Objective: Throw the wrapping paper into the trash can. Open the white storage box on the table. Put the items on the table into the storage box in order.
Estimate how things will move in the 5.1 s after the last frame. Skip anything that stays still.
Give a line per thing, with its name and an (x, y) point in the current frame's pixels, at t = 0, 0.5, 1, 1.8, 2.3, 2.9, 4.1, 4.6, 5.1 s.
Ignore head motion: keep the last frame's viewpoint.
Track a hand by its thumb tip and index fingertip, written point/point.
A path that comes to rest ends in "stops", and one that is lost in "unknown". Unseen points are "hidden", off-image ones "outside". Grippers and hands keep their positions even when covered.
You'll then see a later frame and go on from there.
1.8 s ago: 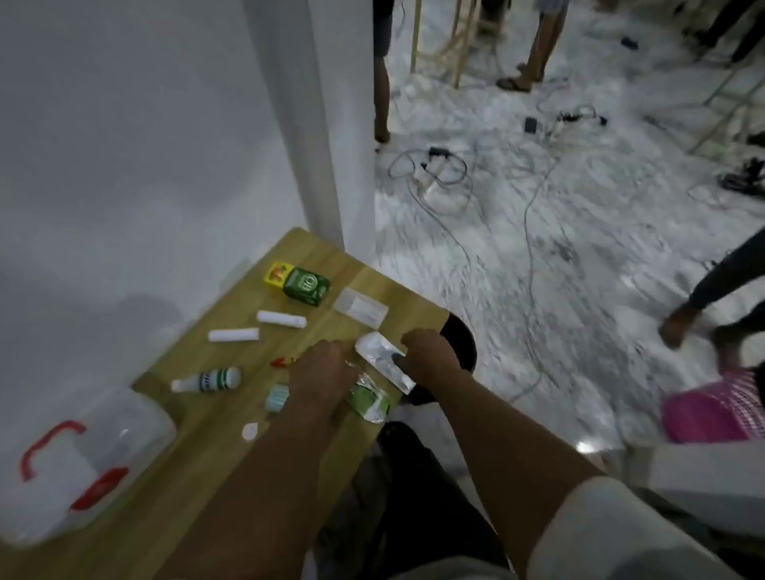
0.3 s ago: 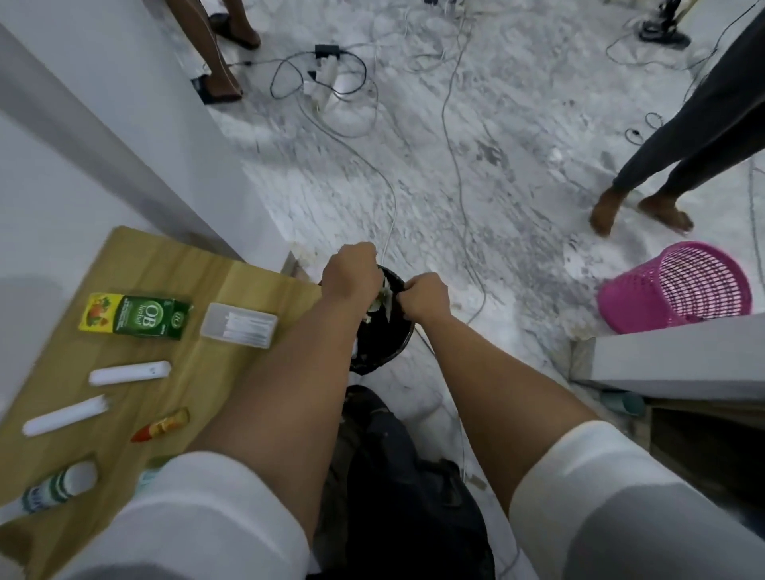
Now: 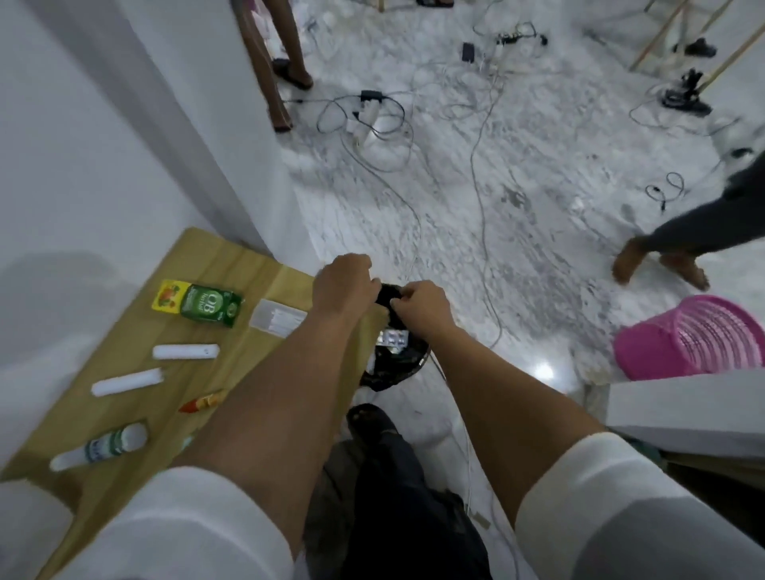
white storage box with red handle: (26, 526) (26, 526) (26, 526) outside outside outside outside stops
green and yellow carton: (197, 303) (197, 303) (197, 303) (197, 303) (197, 303) (197, 303) (188, 318) (48, 417) outside
left hand: (373, 276)/(364, 271) outside outside outside outside outside outside outside outside
right hand: (395, 306)/(401, 310) (21, 418)/(48, 356) outside outside outside outside (216, 347)/(220, 307) (98, 411)/(73, 379) (94, 569)/(57, 560)

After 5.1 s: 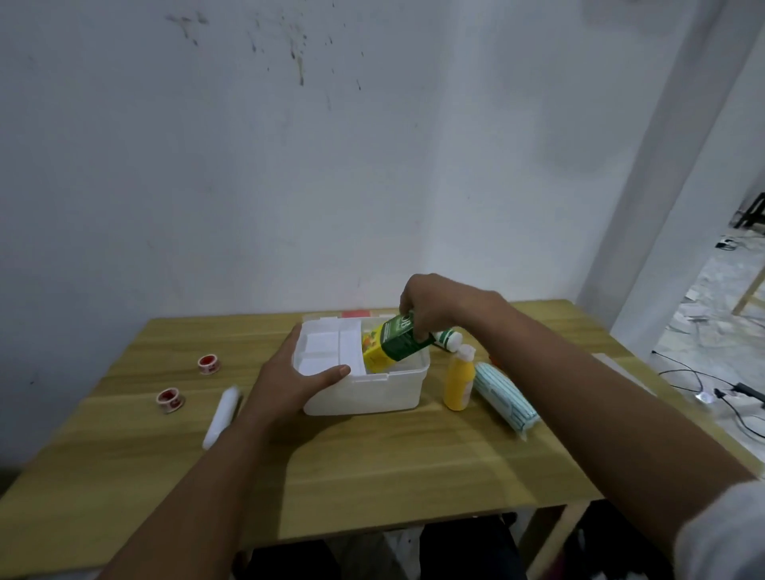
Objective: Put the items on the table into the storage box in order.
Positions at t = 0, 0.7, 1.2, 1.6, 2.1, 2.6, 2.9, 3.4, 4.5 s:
green and yellow carton: (396, 341) (369, 358) (378, 361) stops
small clear plastic case: (622, 371) (622, 371) (622, 371) (599, 352) (571, 329) (544, 307) (412, 311) (374, 347) (374, 353)
white bottle with green label: (446, 340) (446, 340) (446, 340) (446, 340) (446, 340) (446, 340) (446, 340) hidden (430, 332)
right hand: (424, 338)/(413, 321) (367, 366)/(359, 353) (385, 322)/(381, 306) (474, 300)/(468, 297) (577, 359)/(581, 355) (549, 337)/(570, 315) (434, 334)/(431, 300) (374, 366)/(375, 338) (433, 346)/(436, 328)

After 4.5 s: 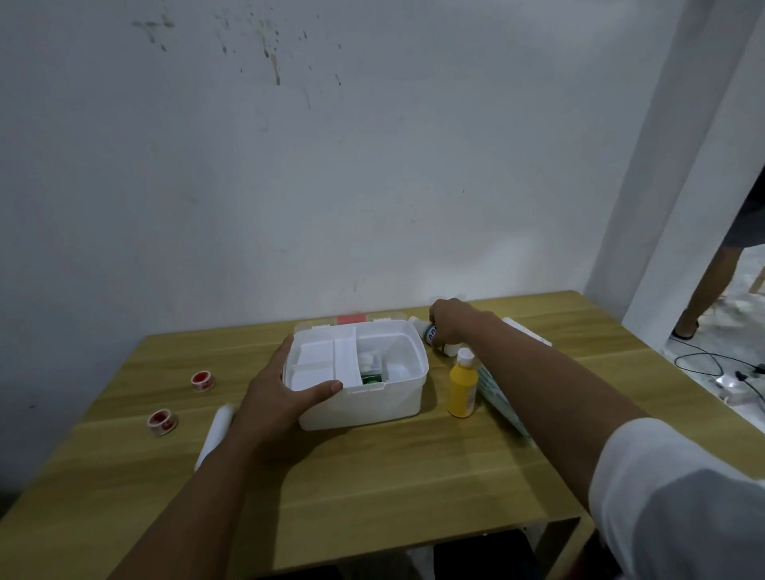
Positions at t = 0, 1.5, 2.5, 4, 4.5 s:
pack of blue face masks: (502, 402) (414, 325) hidden hidden hidden
white bottle with green label: (430, 334) (441, 344) (441, 344) (418, 279) (392, 354)
right hand: (434, 348)/(436, 329) (443, 334)/(420, 312) (364, 376)/(371, 362) (416, 292)/(417, 264) (391, 350)/(384, 321)

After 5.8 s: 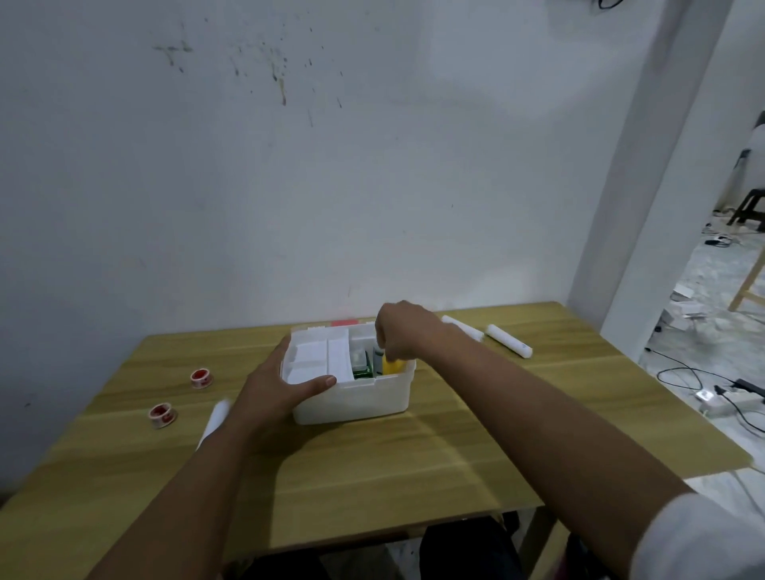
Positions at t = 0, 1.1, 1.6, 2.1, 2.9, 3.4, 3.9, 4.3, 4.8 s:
small orange bottle with red cap: hidden hidden (394, 287) (387, 316) (378, 355) stops
white gauze roll: (464, 328) (464, 328) (464, 328) (464, 328) (464, 328) (437, 321) (432, 320) (401, 314) (396, 343)
white gauze roll: (509, 341) (509, 341) (509, 341) (509, 341) hidden hidden (439, 318) (408, 316) (409, 345)
left hand: (334, 380)/(299, 334) (334, 378)/(306, 330) (334, 377)/(306, 334) (333, 377)/(300, 331) (333, 375)/(302, 328) (334, 375)/(300, 324) (334, 373)/(304, 329) (336, 376)/(314, 337) (335, 378)/(299, 335)
right hand: (391, 354)/(387, 340) (480, 370)/(476, 363) (396, 303)/(389, 284) (381, 353)/(373, 350) (455, 327)/(489, 340) (441, 324)/(451, 333) (424, 324)/(431, 293) (393, 318)/(407, 288) (386, 353)/(398, 317)

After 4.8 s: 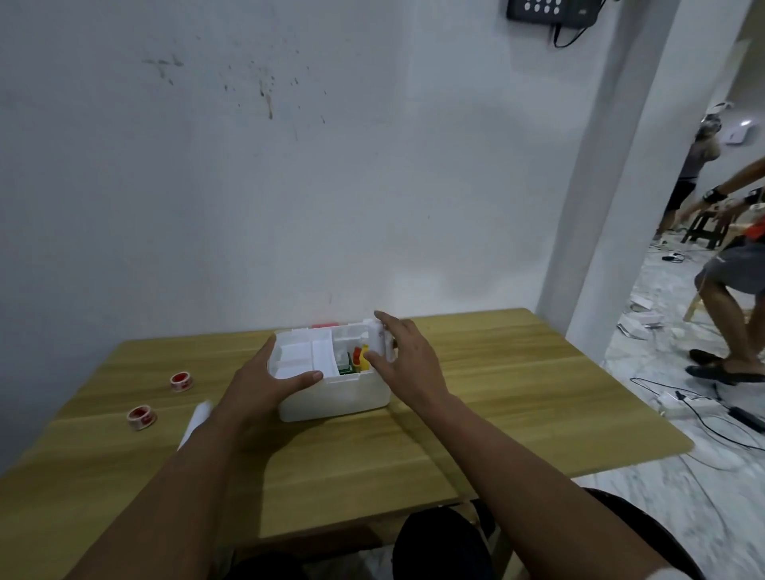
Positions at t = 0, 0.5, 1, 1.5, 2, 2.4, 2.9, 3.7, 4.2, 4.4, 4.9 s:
white gauze roll: (377, 342) (367, 363) stops
white gauze roll: (388, 343) (382, 356) stops
large white gauze roll: (195, 425) (195, 425) (203, 419) (211, 413) (326, 354) stops
red and white tape roll: (141, 416) (141, 416) (141, 416) (141, 416) (141, 416) (141, 416) (140, 414) hidden hidden hidden (282, 374)
red and white tape roll: (180, 381) (180, 381) (180, 381) (180, 381) (180, 381) (180, 381) (180, 381) (195, 371) (273, 328) (295, 357) (299, 365)
left hand: (318, 376)/(282, 337) (319, 374)/(282, 334) (256, 346)/(235, 342) (229, 391)/(218, 388) (338, 336)/(318, 340) (235, 334)/(227, 335) (142, 419)/(136, 425) (198, 368)/(189, 383) (286, 322)/(277, 321) (302, 353)/(290, 364) (274, 325)/(262, 323)
right hand: (367, 352)/(378, 318) (372, 355)/(378, 342) (365, 366)/(379, 315) (360, 379)/(363, 327) (361, 376)/(367, 322) (362, 378)/(368, 322) (362, 377)/(368, 323) (362, 377)/(369, 322) (364, 377)/(368, 323) (363, 378)/(368, 326) (365, 322)/(373, 323)

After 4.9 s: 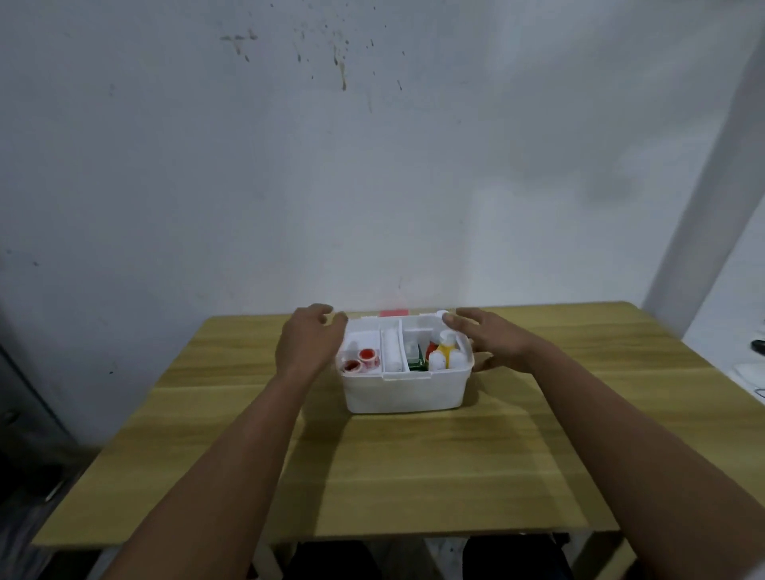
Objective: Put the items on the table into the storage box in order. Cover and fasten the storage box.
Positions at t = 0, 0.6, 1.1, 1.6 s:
left hand: (343, 313)/(331, 310) (349, 287)/(353, 312) (342, 279)/(347, 286) (380, 350)/(352, 318)
right hand: (441, 316)/(447, 315) (438, 306)/(439, 314) (449, 265)/(435, 280) (412, 384)/(434, 331)

